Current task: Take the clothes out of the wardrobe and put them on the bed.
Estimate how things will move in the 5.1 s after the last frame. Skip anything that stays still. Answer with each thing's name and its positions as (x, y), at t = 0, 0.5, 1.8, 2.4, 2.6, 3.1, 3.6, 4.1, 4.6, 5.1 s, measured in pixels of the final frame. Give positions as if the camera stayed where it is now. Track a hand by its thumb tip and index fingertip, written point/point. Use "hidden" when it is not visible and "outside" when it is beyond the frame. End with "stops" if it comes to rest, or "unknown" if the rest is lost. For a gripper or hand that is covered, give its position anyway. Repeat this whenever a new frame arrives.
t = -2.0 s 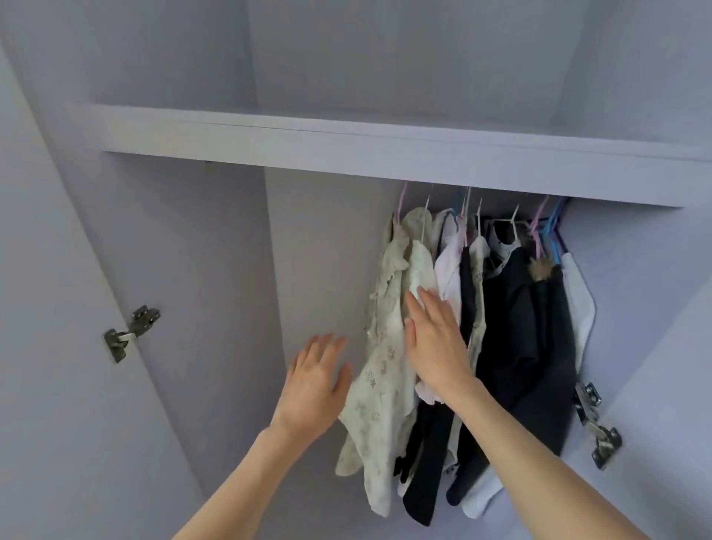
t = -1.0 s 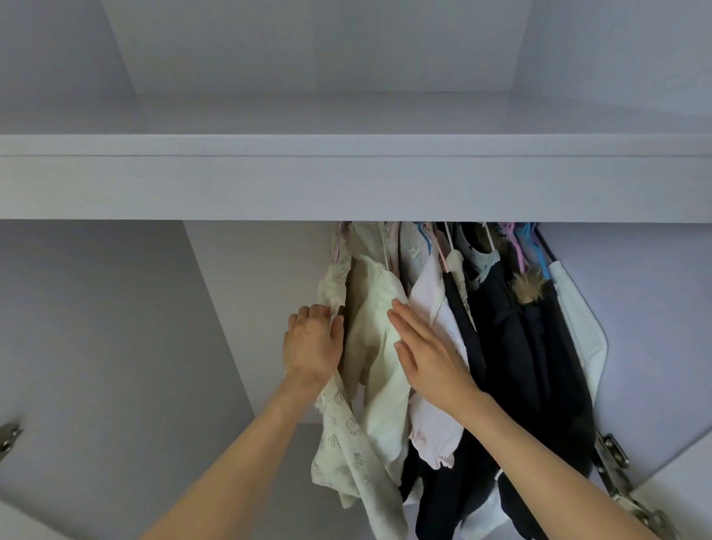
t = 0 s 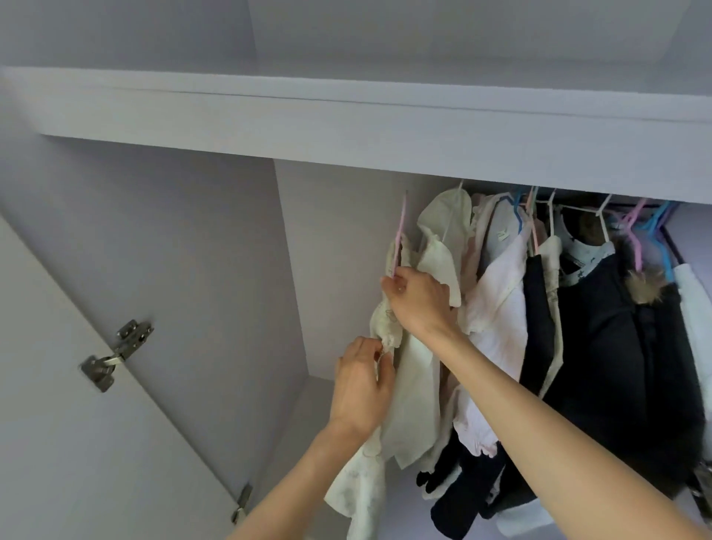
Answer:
cream floral blouse on pink hanger: (373, 429) (397, 446) outside hidden hidden hidden hidden hidden hidden hidden
left hand: (382, 354)/(386, 360) (274, 368)/(281, 356) unknown
right hand: (388, 274)/(393, 288) (342, 322)/(336, 332) unknown

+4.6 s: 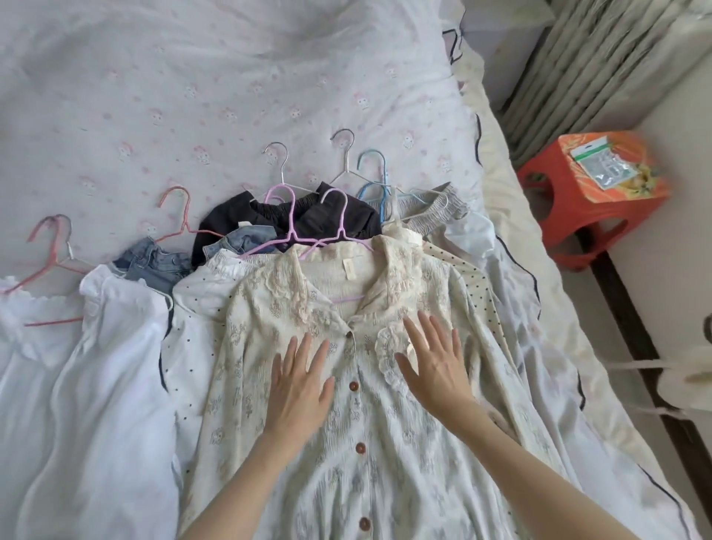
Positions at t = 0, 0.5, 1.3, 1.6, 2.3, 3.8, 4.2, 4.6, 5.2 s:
left hand: (328, 377)/(322, 347) outside/(406, 480) unknown
right hand: (398, 352)/(408, 324) outside/(539, 539) unknown

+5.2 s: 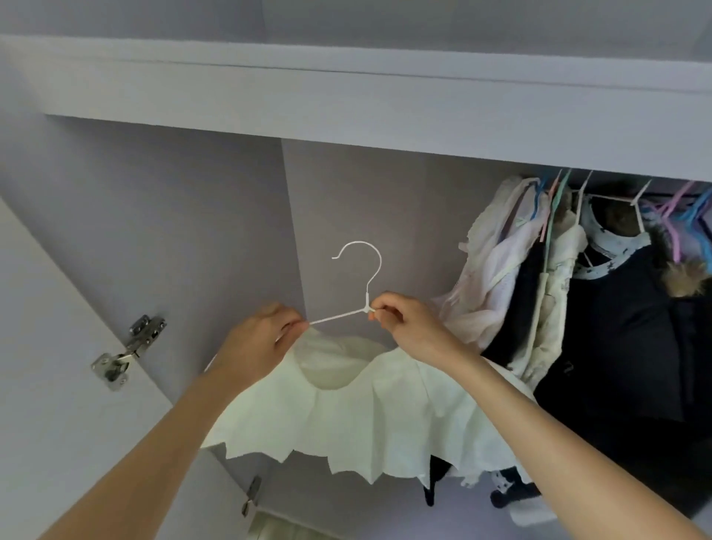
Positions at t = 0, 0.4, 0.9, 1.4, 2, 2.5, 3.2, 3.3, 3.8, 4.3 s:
white pleated skirt on white hanger: (362, 418) (316, 476) outside hidden hidden hidden hidden hidden hidden hidden
left hand: (302, 321)/(299, 327) (206, 447)/(211, 454) outside unknown
right hand: (380, 311)/(368, 319) (288, 373)/(282, 387) outside unknown

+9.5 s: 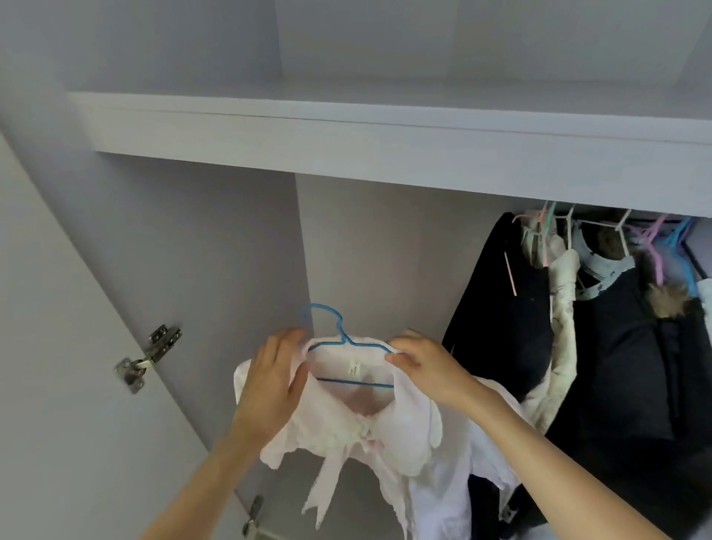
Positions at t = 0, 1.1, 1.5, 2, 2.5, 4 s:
pale pink blouse on blue hanger: (378, 440) outside outside hidden hidden hidden
left hand: (307, 360)/(305, 331) outside unknown
right hand: (388, 353)/(398, 365) outside/(213, 531) outside unknown

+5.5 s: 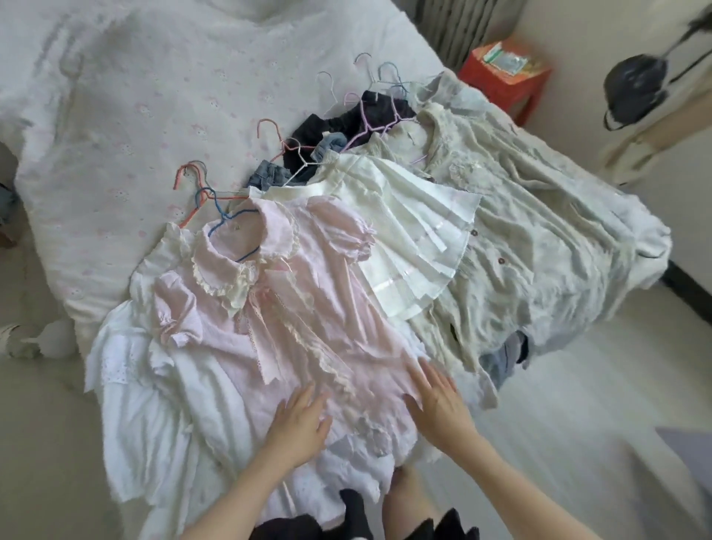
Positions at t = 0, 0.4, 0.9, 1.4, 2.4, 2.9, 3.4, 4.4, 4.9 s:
left hand: (328, 411)/(331, 381) (511, 397)/(509, 358) outside outside unknown
right hand: (404, 387)/(408, 351) (598, 440)/(618, 411) outside outside unknown

